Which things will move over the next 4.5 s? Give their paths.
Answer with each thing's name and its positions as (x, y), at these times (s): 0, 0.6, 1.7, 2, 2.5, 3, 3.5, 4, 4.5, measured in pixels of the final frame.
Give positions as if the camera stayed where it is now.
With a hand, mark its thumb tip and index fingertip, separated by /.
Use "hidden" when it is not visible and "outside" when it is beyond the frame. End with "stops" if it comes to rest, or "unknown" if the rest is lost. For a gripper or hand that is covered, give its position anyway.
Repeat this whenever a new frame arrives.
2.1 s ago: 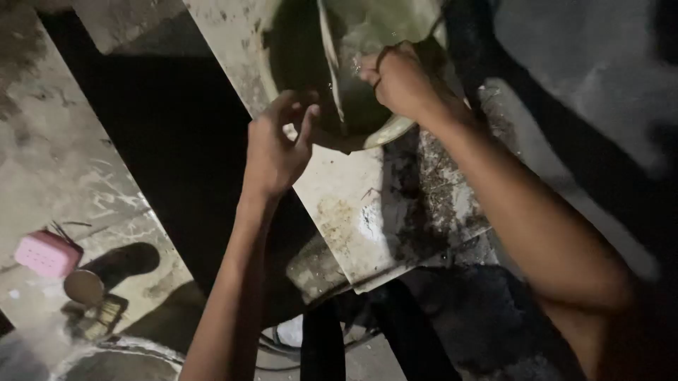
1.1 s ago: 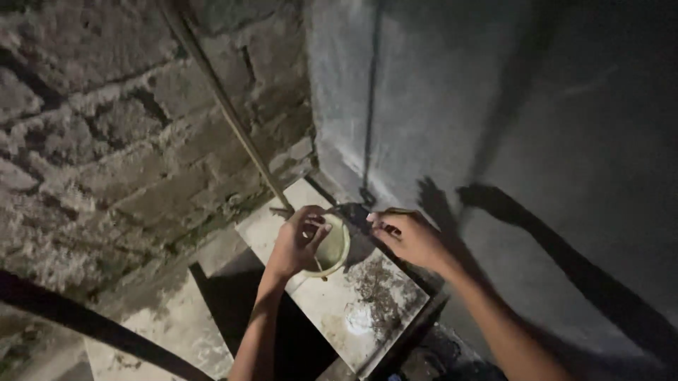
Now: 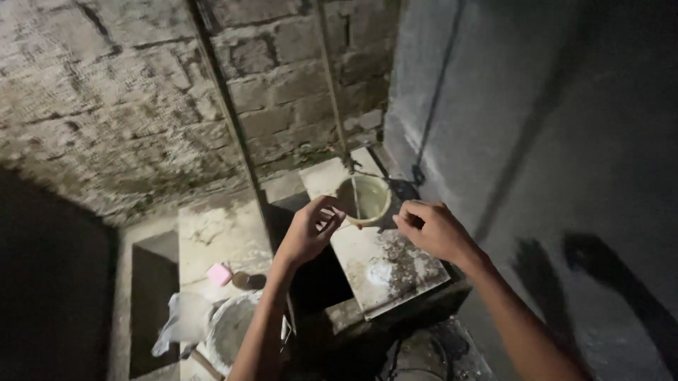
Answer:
left hand: (342, 216)/(340, 205) (271, 207)/(266, 205) outside outside outside outside outside unknown
right hand: (395, 219)/(411, 224) (329, 190)/(328, 186) outside outside outside outside outside outside unknown

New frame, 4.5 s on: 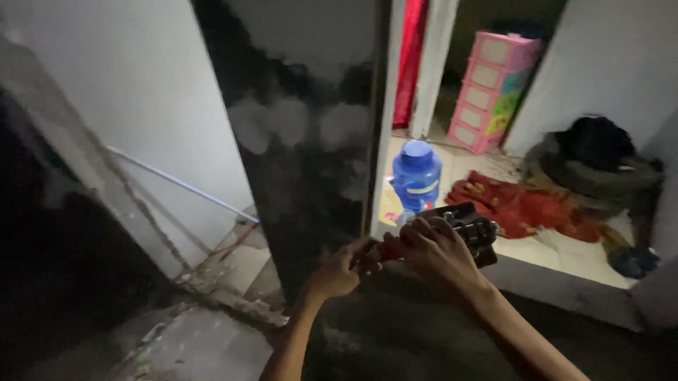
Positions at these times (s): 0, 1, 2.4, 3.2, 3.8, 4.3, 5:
red-handled tool with a flat metal head: (458, 234) (269, 278) (213, 179) (297, 121) (310, 81) outside outside
left hand: (374, 261)/(381, 250) (210, 345)/(218, 329) (184, 261)/(205, 248) (207, 173)/(213, 155) (196, 62)/(176, 27) (218, 62)/(196, 26) (213, 54)/(190, 19)
right hand: (402, 259)/(386, 234) (234, 338)/(209, 326) (171, 239)/(218, 211) (259, 165)/(278, 150) (284, 120)/(297, 110) (255, 11)/outside outside

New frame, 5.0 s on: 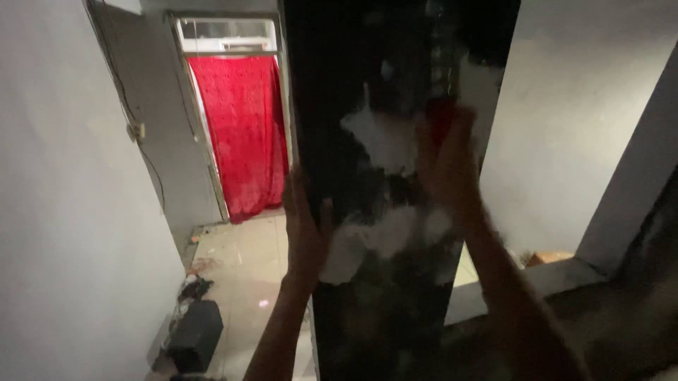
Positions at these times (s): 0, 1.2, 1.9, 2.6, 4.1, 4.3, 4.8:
red-handled tool with a flat metal head: (426, 69) (409, 187) (403, 176) (396, 199) (387, 192) (393, 82) (376, 212)
left hand: (329, 199)/(296, 168) (328, 198)/(296, 167) (357, 187)/(340, 142) (340, 175)/(331, 136) (341, 179)/(317, 134) stops
right hand: (421, 125)/(450, 108) (405, 231)/(428, 213) (401, 216)/(424, 201) (393, 242)/(423, 224) (386, 229)/(407, 219) (389, 140)/(421, 111) (382, 237)/(399, 227)

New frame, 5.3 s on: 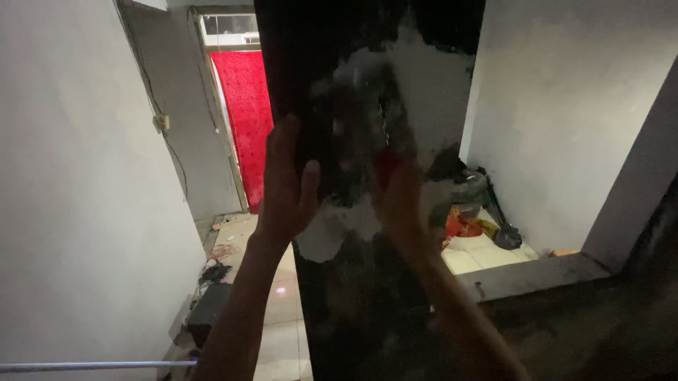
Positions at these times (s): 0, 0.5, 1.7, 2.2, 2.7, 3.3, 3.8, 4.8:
red-handled tool with a flat metal head: (369, 121) (370, 52) (371, 206) (388, 94) (395, 85) (385, 195) (417, 93) (403, 197)
left hand: (312, 162)/(290, 122) (310, 164)/(292, 126) (317, 177)/(292, 135) (330, 180)/(301, 131) (332, 173)/(306, 125) (337, 187)/(310, 140) (342, 187)/(310, 138) (356, 186)/(327, 141)
right hand: (370, 167)/(399, 147) (371, 113)/(402, 99) (369, 234)/(395, 215) (384, 166)/(415, 148) (391, 134)/(431, 115) (379, 224)/(408, 199) (415, 140)/(454, 130) (402, 211)/(428, 191)

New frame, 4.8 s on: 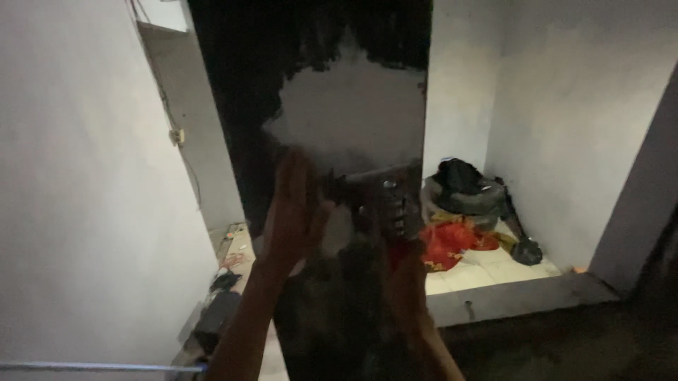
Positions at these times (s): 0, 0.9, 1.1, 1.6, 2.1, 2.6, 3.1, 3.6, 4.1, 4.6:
red-handled tool with a flat metal head: (390, 212) (386, 190) (372, 86) (376, 209) (358, 115) (363, 135) (364, 210) (355, 86) (389, 153) (402, 176)
left hand: (331, 200)/(303, 154) (330, 199)/(303, 154) (322, 195)/(296, 148) (327, 207)/(298, 163) (321, 205)/(291, 164) (324, 211)/(294, 168) (329, 221)/(302, 175) (322, 197)/(292, 153) (331, 209)/(300, 161) (354, 210)/(325, 162)
right hand: (388, 227)/(416, 207) (380, 227)/(411, 202) (371, 143)/(415, 113) (372, 248)/(403, 241) (352, 159)/(397, 127) (362, 186)/(396, 169) (360, 251)/(389, 230) (355, 138)/(399, 115) (385, 204)/(418, 185) (397, 216)/(423, 199)

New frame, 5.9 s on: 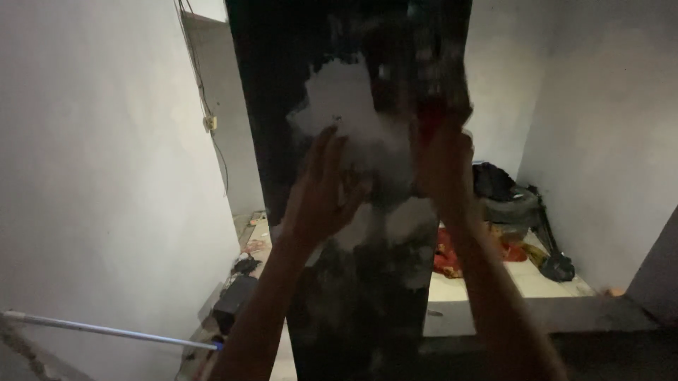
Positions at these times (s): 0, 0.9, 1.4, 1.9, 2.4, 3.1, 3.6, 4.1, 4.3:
red-handled tool with a flat metal head: (417, 68) (402, 126) (421, 52) (421, 167) (416, 76) (408, 63) (392, 104) (384, 163) (389, 142)
left hand: (367, 184)/(340, 136) (384, 189)/(358, 139) (379, 175)/(367, 123) (374, 185)/(343, 140) (365, 180)/(336, 131) (352, 194)/(316, 144) (347, 203)/(314, 157) (349, 212)/(321, 166) (350, 208)/(319, 162)
right hand: (410, 116)/(460, 101) (414, 115)/(462, 98) (417, 107)/(465, 89) (408, 174)/(452, 156) (399, 152)/(441, 133) (397, 119)/(442, 105) (385, 159)/(414, 145) (383, 196)/(427, 178) (393, 142)/(440, 123)

